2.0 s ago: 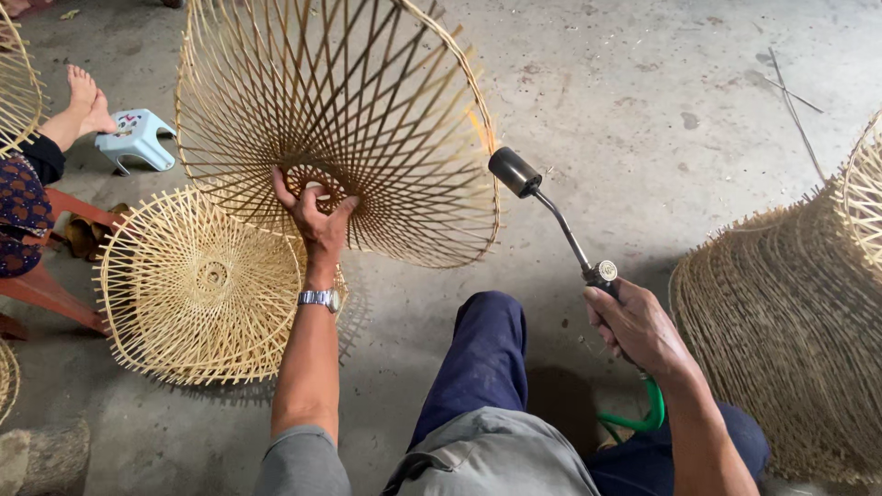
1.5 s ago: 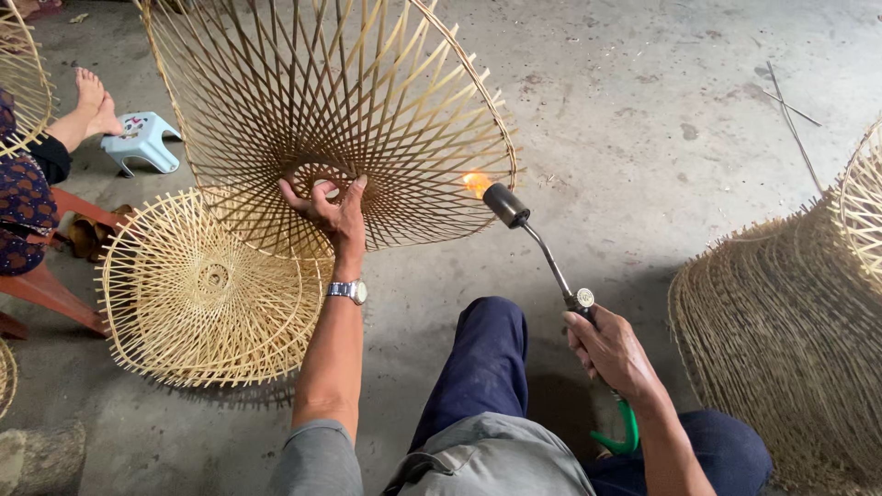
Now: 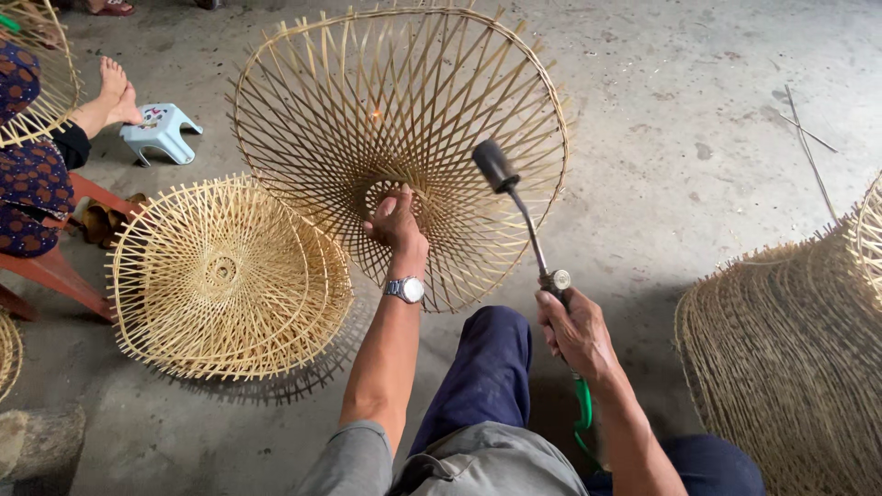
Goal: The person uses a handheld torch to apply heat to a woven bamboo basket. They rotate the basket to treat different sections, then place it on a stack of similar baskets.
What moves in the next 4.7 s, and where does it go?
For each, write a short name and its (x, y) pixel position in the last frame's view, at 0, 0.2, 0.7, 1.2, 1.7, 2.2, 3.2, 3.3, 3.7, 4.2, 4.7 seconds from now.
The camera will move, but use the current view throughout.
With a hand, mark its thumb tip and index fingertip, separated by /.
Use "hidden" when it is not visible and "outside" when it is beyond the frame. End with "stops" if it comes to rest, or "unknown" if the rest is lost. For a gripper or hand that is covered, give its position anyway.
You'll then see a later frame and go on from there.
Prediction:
woven bamboo basket: (398, 157) (405, 168) (413, 180) (402, 178) (404, 188) (394, 188) (341, 142) (341, 139) (357, 142) (463, 153) (538, 182)
gas torch with green hose: (532, 231) (554, 200) (545, 187) (512, 204) (633, 133) (642, 164) (583, 210) (576, 212) (608, 244) (712, 126) (768, 88)
left hand: (405, 186)/(396, 199) (417, 193)/(399, 205) (427, 205)/(419, 216) (414, 202)/(411, 220) (401, 226)/(411, 238) (405, 222)/(404, 236) (389, 205)/(366, 211) (392, 205)/(368, 211) (392, 193)/(374, 201) (444, 200)/(445, 201) (499, 216)/(503, 216)
right hand: (542, 291)/(540, 309) (551, 257)/(552, 283) (541, 240)/(547, 254) (530, 260)/(544, 282) (596, 188)/(611, 171) (631, 227)/(632, 240) (601, 265)/(608, 299) (595, 262)/(603, 296) (618, 296)/(618, 323) (660, 193)/(676, 178) (701, 165)/(730, 139)

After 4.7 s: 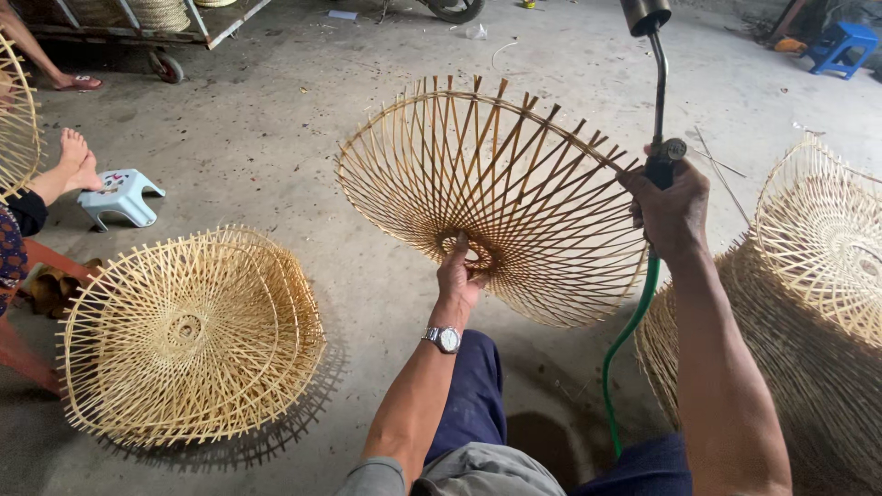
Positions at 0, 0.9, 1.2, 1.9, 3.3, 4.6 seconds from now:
woven bamboo basket: (493, 204) (579, 256) (544, 226) (504, 205) (484, 209) (504, 192)
gas torch with green hose: (660, 110) (660, 125) (717, 193) (602, 222) (644, 260) (603, 225)
left hand: (462, 239)/(466, 241) (560, 189)/(557, 183) (536, 149)/(534, 140) (478, 129)/(473, 125) (436, 135)/(434, 126) (404, 139)/(396, 129)
right hand: (622, 174)/(641, 152) (638, 194)/(666, 174) (697, 246)/(699, 261) (604, 271)/(597, 299) (650, 294)/(646, 330) (616, 267)/(616, 297)

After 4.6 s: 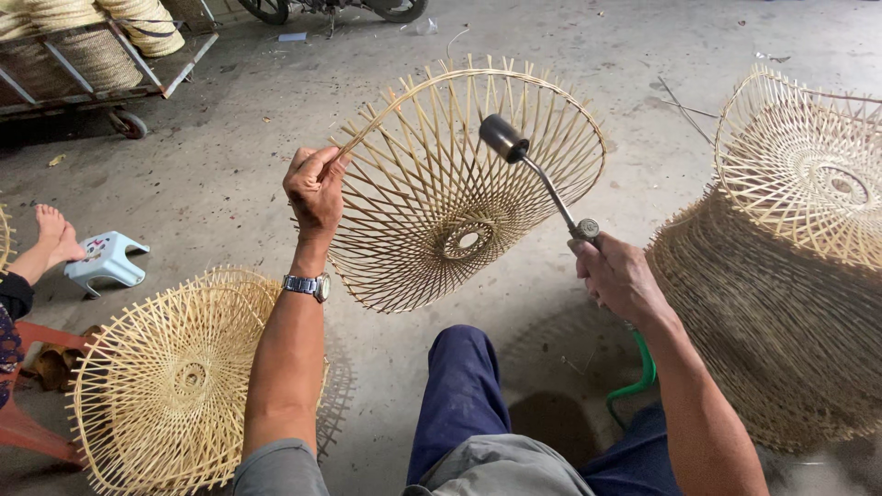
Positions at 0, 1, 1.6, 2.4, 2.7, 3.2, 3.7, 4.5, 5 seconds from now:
woven bamboo basket: (458, 187) (456, 184) (464, 136) (464, 133) (456, 133) (446, 135) (433, 144) (415, 187) (394, 188)
gas torch with green hose: (558, 201) (514, 218) (497, 263) (486, 261) (493, 257) (501, 222) (507, 202) (508, 175) (547, 201)
left hand: (347, 155)/(337, 146) (358, 150)/(347, 142) (329, 128)/(320, 120) (329, 126)/(322, 120) (318, 128)/(311, 122) (302, 138)/(295, 132) (286, 152)/(278, 145) (281, 185)/(270, 177) (246, 206)/(236, 202)
right hand: (578, 241)/(585, 269) (543, 264)/(546, 284) (523, 307)/(529, 325) (510, 304)/(512, 322) (515, 299)/(519, 321) (514, 265)/(518, 292) (523, 247)/(525, 273) (530, 217)/(537, 246) (561, 242)/(562, 270)

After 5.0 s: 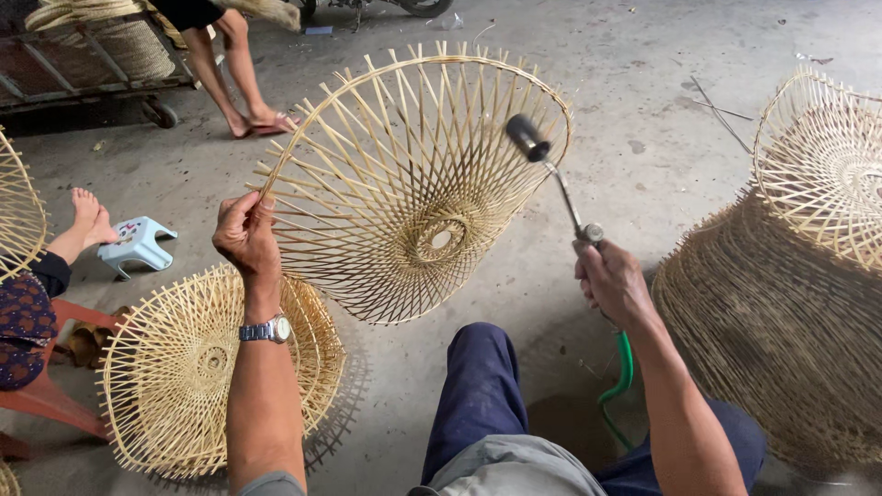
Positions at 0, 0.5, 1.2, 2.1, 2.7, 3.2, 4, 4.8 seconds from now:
woven bamboo basket: (415, 186) (410, 168) (420, 152) (397, 145) (377, 107) (396, 119) (400, 147) (445, 209)
gas torch with green hose: (569, 204) (541, 232) (513, 218) (581, 224) (534, 250) (529, 187) (540, 225) (645, 173)
left hand: (270, 199)/(261, 194) (244, 193)/(237, 189) (250, 178)/(244, 174) (203, 180)/(197, 174) (188, 175)/(186, 171) (212, 173)/(208, 167) (228, 176)/(221, 172) (309, 157)/(300, 150)
right hand: (582, 247)/(582, 275) (566, 274)/(572, 301) (537, 270)/(545, 296) (592, 271)/(587, 296) (553, 296)/(552, 321) (538, 242)/(537, 264) (567, 272)/(567, 295) (615, 230)/(631, 223)

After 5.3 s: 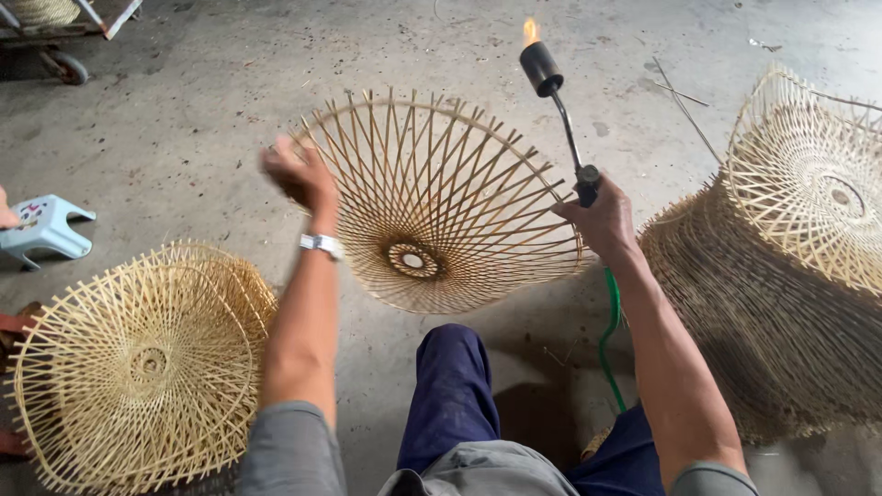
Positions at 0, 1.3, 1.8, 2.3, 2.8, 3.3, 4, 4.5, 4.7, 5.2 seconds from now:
woven bamboo basket: (441, 207) (546, 278) (532, 268) (520, 170) (558, 163) (579, 141) (535, 143) (538, 138) (541, 139) (535, 125)
gas torch with green hose: (571, 141) (545, 152) (697, 238) (621, 261) (578, 230) (575, 219) (602, 205) (620, 186) (608, 181) (593, 193)
left hand: (304, 140)/(277, 137) (541, 192)/(528, 205) (504, 147)/(509, 153) (501, 61)/(513, 59) (482, 18)/(501, 7) (465, 15)/outside (403, 1)/outside outside outside outside
right hand: (554, 208)/(581, 194) (546, 215)/(560, 211) (677, 289)/(685, 299) (619, 309)/(624, 318) (582, 279)/(578, 299) (586, 273)/(579, 292) (609, 253)/(604, 272) (616, 243)/(609, 263) (601, 238)/(596, 259) (581, 252)/(573, 267)

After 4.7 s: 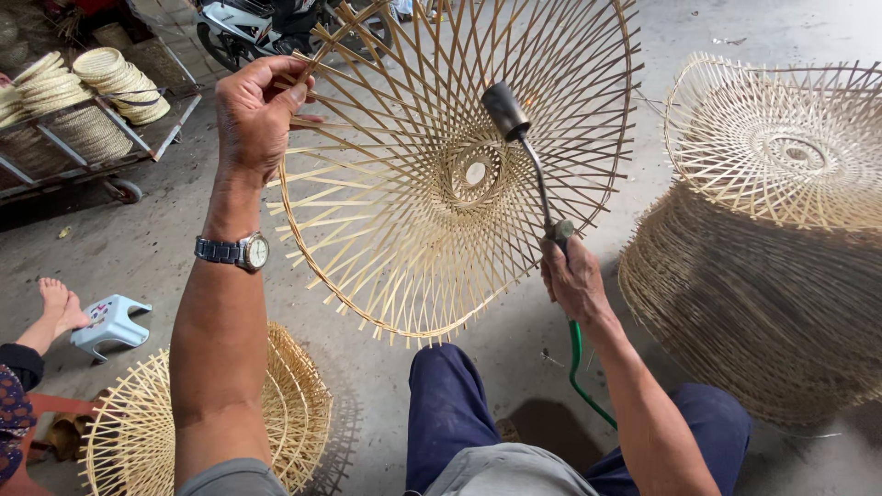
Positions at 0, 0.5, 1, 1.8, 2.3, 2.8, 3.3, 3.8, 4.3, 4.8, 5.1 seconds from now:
woven bamboo basket: (459, 163) (449, 153) (449, 149) (440, 143) (443, 131) (431, 140) (421, 150) (428, 150) (419, 147) (399, 132) (391, 134)
gas torch with green hose: (542, 187) (536, 201) (559, 181) (551, 200) (556, 158) (584, 138) (560, 164) (530, 162) (570, 204) (567, 204) (534, 238)
left hand: (307, 82)/(310, 64) (290, 73)/(295, 56) (281, 75)/(285, 55) (259, 88)/(262, 69) (245, 142)/(241, 126) (243, 181)/(240, 165) (238, 189)/(234, 174) (246, 194)/(242, 179) (238, 208)/(233, 194) (214, 227)/(200, 213) (207, 229)/(195, 215)
right hand: (545, 239)/(550, 260) (536, 255)/(536, 271) (555, 232)/(555, 252) (547, 249)/(545, 267) (554, 210)/(545, 223) (580, 189)/(581, 209) (569, 208)/(574, 233) (545, 211)/(550, 235) (566, 250)/(565, 271) (566, 250)/(567, 272) (548, 282)/(551, 301)

